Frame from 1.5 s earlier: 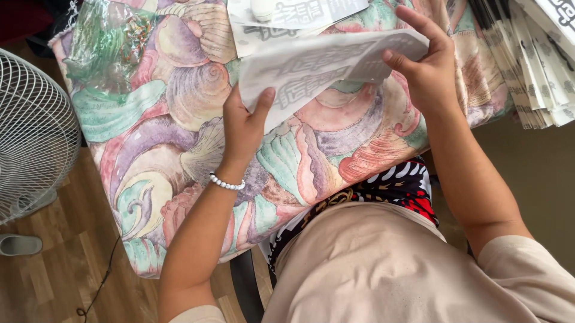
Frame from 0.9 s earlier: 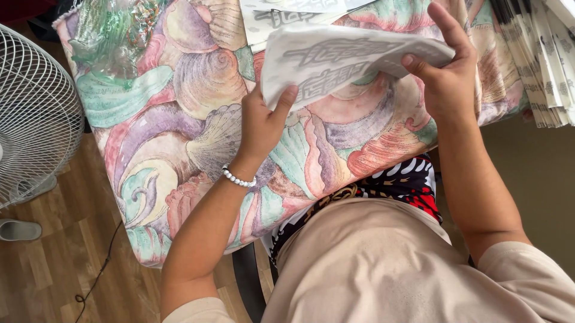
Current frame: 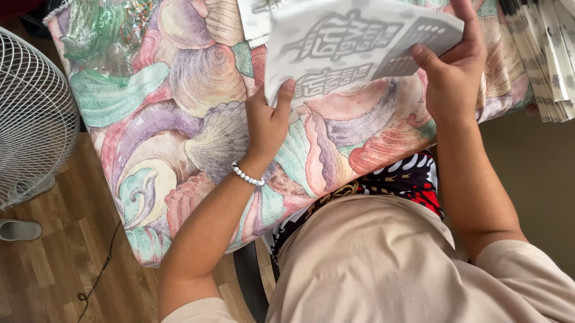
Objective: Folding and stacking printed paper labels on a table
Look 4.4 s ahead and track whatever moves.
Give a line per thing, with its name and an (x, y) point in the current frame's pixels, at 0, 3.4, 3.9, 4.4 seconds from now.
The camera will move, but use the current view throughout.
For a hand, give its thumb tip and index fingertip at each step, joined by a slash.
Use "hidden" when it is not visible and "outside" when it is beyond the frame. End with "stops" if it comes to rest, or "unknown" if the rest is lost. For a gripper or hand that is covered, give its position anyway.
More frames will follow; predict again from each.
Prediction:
printed shawarma paper wrapper: (355, 49) (348, 55) (337, 64) (320, 48)
left hand: (293, 85)/(297, 85) (281, 81)/(289, 88) (292, 89)/(286, 68) (249, 67)/(258, 62)

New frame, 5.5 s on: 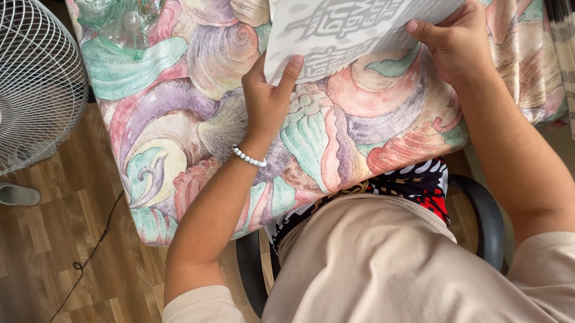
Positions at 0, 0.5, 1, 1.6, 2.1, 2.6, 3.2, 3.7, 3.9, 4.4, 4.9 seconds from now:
printed shawarma paper wrapper: (352, 34) (342, 35) (346, 107) (355, 127) (357, 124) (357, 121) (356, 125) (354, 128) (353, 130) (349, 127) (355, 130)
left hand: (298, 60)/(295, 48) (293, 61)/(299, 63) (316, 139)/(300, 158) (285, 87)/(286, 84) (283, 89)/(283, 85) (270, 83)/(275, 90) (276, 84)/(283, 84) (276, 92)/(283, 91) (273, 91)/(280, 96) (265, 94)/(264, 101) (291, 101)/(302, 74)

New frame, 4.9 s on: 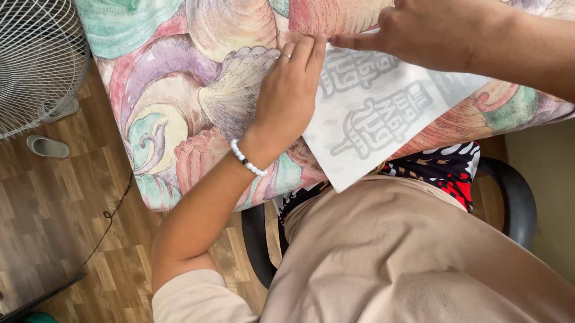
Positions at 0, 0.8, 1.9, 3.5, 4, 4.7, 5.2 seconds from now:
printed shawarma paper wrapper: (377, 106) (383, 96) (386, 94) (432, 24) (406, 50) (403, 43) (419, 55)
left hand: (305, 68)/(320, 35) (321, 71)/(343, 34) (328, 69)/(347, 36) (352, 73)/(357, 59) (318, 56)/(304, 19) (306, 52)/(306, 42) (323, 90)/(330, 85)
right hand: (411, 19)/(334, 40) (410, 17)/(439, 32) (474, 24)/(464, 32) outside unknown

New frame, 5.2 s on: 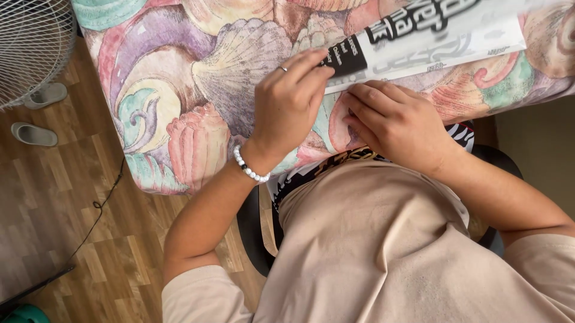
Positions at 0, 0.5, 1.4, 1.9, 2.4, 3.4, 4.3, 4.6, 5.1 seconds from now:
printed shawarma paper wrapper: (422, 38) (438, 41) (419, 34) (420, 39) (424, 37) (438, 10) (431, 30) (430, 27) (425, 21)
left hand: (325, 73)/(332, 69) (328, 91)/(331, 86) (320, 87)/(326, 87) (318, 87)/(325, 90) (327, 85)/(329, 90) (338, 84)/(339, 81) (345, 119)/(376, 75) (327, 95)/(357, 74) (333, 89)/(356, 74)
right hand: (346, 115)/(346, 96) (361, 87)/(357, 85) (397, 76)/(387, 75) (419, 76)/(412, 70) (440, 66)/(432, 65) (352, 47)/(359, 51) (433, 79)/(426, 68) (484, 65)/(477, 56) (413, 28)/(415, 29)

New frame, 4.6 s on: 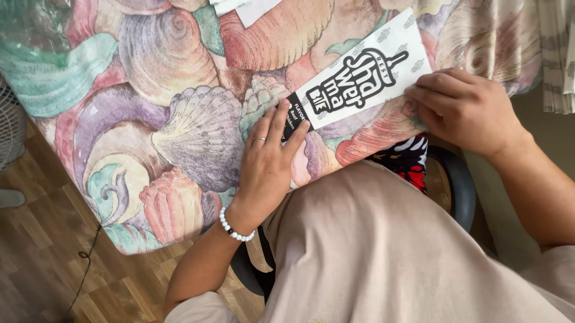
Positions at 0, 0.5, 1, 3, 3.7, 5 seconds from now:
printed shawarma paper wrapper: (359, 79) (352, 80) (364, 79) outside hidden hidden
left hand: (285, 143)/(306, 122) (288, 138)/(306, 122) (289, 139)/(314, 118) outside outside outside
right hand: (413, 98)/(406, 91) (347, 77)/(349, 74) (364, 130)/(368, 108) outside outside outside

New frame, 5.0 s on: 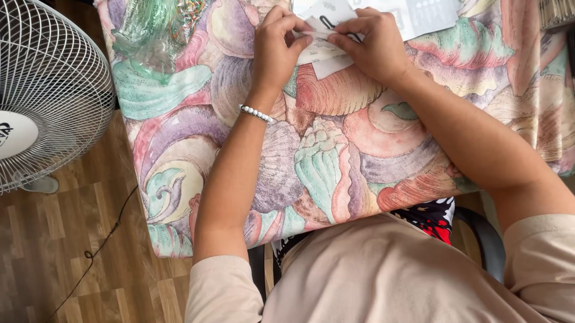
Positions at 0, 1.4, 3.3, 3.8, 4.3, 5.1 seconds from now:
printed shawarma paper wrapper: (377, 16) outside (371, 70) (385, 72) (409, 78) (405, 85)
left hand: (313, 37)/(310, 34) outside (301, 67)/(302, 55) (316, 81)/(312, 79) (334, 98)/(335, 90) (338, 99)/(340, 95)
right hand: (330, 36)/(334, 33) outside (459, 28)/outside (447, 68)/(479, 38) (465, 82)/(488, 69) outside

